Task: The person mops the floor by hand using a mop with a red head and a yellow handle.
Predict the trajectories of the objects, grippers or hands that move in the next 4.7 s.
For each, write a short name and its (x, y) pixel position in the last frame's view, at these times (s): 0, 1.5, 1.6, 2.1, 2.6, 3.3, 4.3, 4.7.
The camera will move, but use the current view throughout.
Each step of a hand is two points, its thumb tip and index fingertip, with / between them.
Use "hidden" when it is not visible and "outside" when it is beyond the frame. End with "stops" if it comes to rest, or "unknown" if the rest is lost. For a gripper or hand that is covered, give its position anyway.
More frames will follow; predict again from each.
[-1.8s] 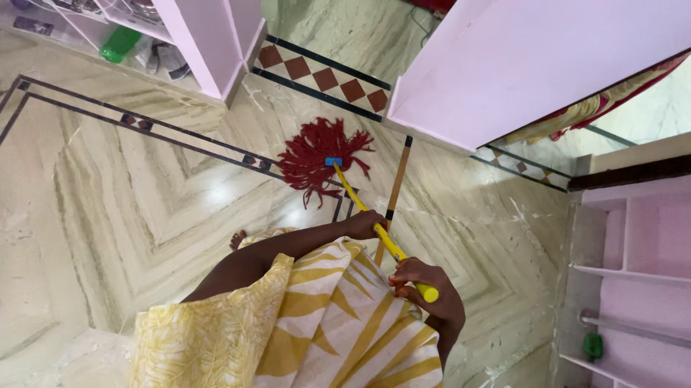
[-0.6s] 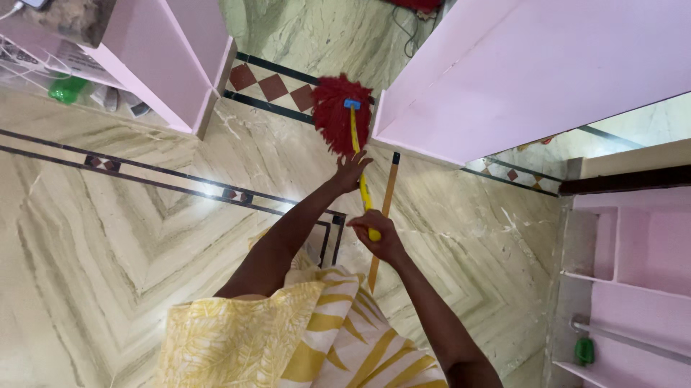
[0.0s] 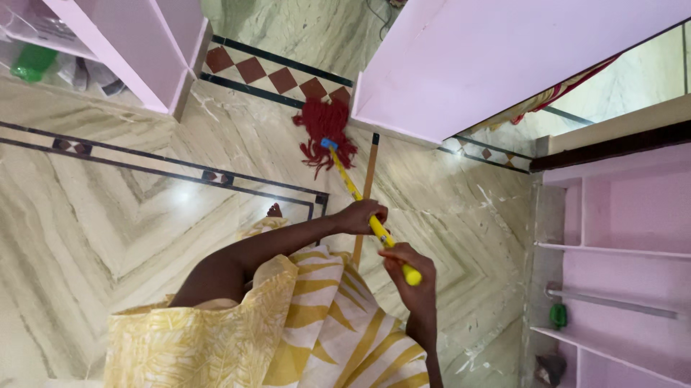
mop with red head and yellow handle: (347, 178) (336, 144) (333, 123) (258, 92) (256, 106) (334, 146) (306, 106) (343, 137)
left hand: (386, 234)/(376, 220) (377, 211)/(385, 203) (369, 194)/(373, 187) (309, 150)/(309, 145) (325, 173)/(328, 151) (363, 212)/(368, 198) (357, 185)/(368, 144) (375, 206)/(385, 186)
right hand: (385, 262)/(383, 254) (374, 269)/(369, 260) (361, 235)/(357, 228) (307, 180)/(305, 168) (324, 200)/(322, 195) (357, 244)/(356, 227) (360, 207)/(358, 200) (394, 237)/(394, 220)

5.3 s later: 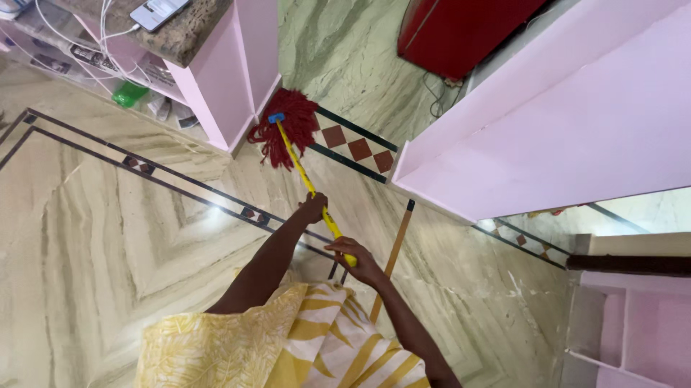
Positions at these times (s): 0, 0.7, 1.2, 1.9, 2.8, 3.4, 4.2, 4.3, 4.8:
mop with red head and yellow handle: (295, 158) (378, 192) (327, 192) (345, 213) (393, 230) (287, 129) (394, 179) (390, 182) (284, 193)
left hand: (331, 219)/(332, 204) (394, 249)/(397, 237) (359, 240)/(359, 228) (389, 273)/(394, 270) (416, 292)/(427, 274) (325, 186)/(323, 170) (406, 247)/(411, 231) (403, 247)/(407, 232) (325, 240)/(330, 221)
right hand: (335, 256)/(327, 246) (393, 285)/(397, 271) (380, 274)/(379, 259) (433, 319)/(429, 316) (441, 333)/(442, 325) (322, 217)/(320, 212) (396, 274)/(397, 266) (403, 280)/(404, 271) (360, 266)/(358, 262)

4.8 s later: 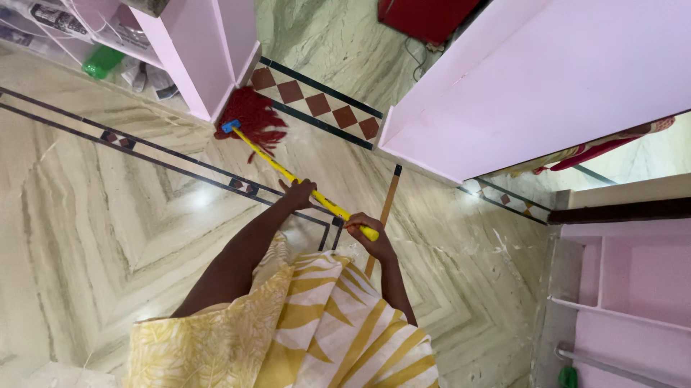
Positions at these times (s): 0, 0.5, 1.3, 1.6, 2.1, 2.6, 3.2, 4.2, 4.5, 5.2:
mop with red head and yellow handle: (269, 161) (331, 191) (415, 196) (359, 154) (252, 75) (362, 112) (294, 74) (378, 132) (301, 90) (381, 105)
left hand: (315, 209)/(319, 190) (378, 276)/(373, 254) (423, 263)/(425, 252) (400, 224)/(402, 211) (305, 125)/(299, 110) (377, 176)/(380, 165) (339, 132)/(332, 124) (409, 203)/(408, 193) (339, 159)/(338, 151) (390, 168)/(393, 160)
right hand: (349, 227)/(347, 224) (414, 312)/(411, 308) (427, 298)/(430, 292) (437, 270)/(438, 266) (313, 142)/(311, 139) (352, 204)/(352, 197) (350, 174)/(349, 172) (455, 239)/(453, 232) (377, 194)/(376, 190) (387, 185)/(385, 184)

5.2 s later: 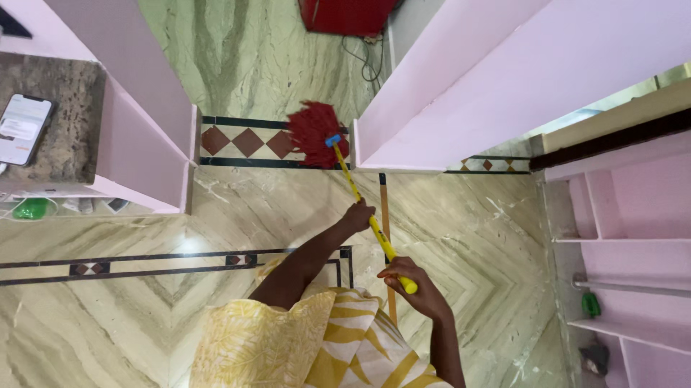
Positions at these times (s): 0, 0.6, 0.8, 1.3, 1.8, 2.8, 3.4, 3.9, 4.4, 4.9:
mop with red head and yellow handle: (348, 175) (277, 203) (241, 174) (275, 153) (355, 193) (219, 219) (258, 182) (340, 207) (223, 254) (316, 256)
left hand: (375, 220)/(375, 211) (332, 249)/(329, 241) (290, 202)/(289, 198) (323, 189)/(323, 183) (387, 233)/(386, 222) (273, 233)/(267, 221) (328, 221)/(316, 204) (384, 246)/(384, 232) (292, 259)/(287, 246) (363, 293)/(363, 271)
right hand: (383, 280)/(380, 276) (383, 319)/(374, 309) (324, 257)/(317, 251) (355, 237)/(350, 231) (404, 287)/(402, 274) (276, 314)/(272, 309) (338, 283)/(335, 279) (409, 313)/(406, 302) (334, 315)/(326, 307) (409, 380)/(404, 370)

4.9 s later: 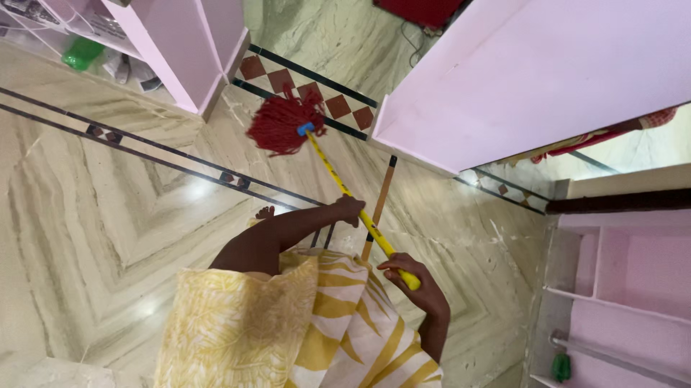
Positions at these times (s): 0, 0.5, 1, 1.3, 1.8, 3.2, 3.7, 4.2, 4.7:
mop with red head and yellow handle: (328, 166) (373, 205) (258, 158) (223, 137) (235, 79) (281, 182) (401, 218) (355, 208) (211, 139)
left hand: (356, 228)/(362, 210) (393, 268)/(408, 255) (321, 203)/(319, 195) (288, 177)/(286, 167) (288, 139)/(282, 119) (335, 229)/(337, 227) (416, 272)/(424, 263) (381, 262)/(398, 253) (285, 170)/(278, 154)
right hand: (384, 276)/(381, 268) (429, 337)/(427, 321) (356, 244)/(352, 239) (298, 214)/(294, 209) (272, 188)/(267, 180) (384, 286)/(381, 277) (424, 324)/(426, 312) (424, 329)/(422, 313) (287, 192)/(290, 182)

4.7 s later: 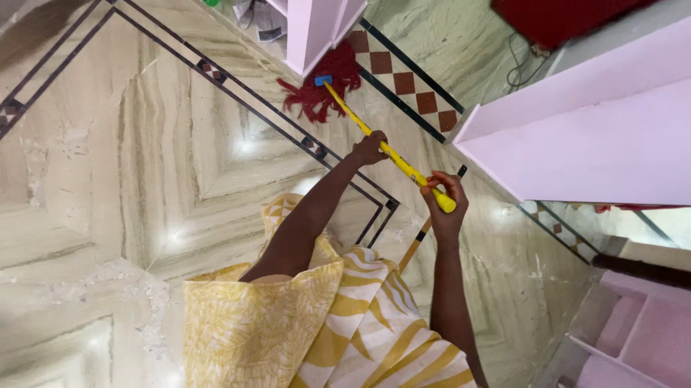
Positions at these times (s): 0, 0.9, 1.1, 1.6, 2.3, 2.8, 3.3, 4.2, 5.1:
mop with red head and yellow handle: (349, 111) (443, 235) (450, 254) (366, 207) (347, 174) (472, 268) (433, 229) (300, 137) (514, 300)
left hand: (393, 158)/(390, 139) (445, 296)/(467, 279) (453, 305)/(475, 294) (401, 250)/(415, 239) (388, 236)/(407, 202) (460, 315)/(490, 308) (434, 275)/(455, 272) (365, 195)/(371, 160) (496, 321)/(505, 313)
right hand: (421, 189)/(426, 180) (492, 360)/(497, 349) (518, 378)/(536, 365) (478, 314)/(479, 306) (478, 271)/(480, 263) outside outside/(544, 376) (435, 202)/(425, 193) (551, 375)/(551, 358)

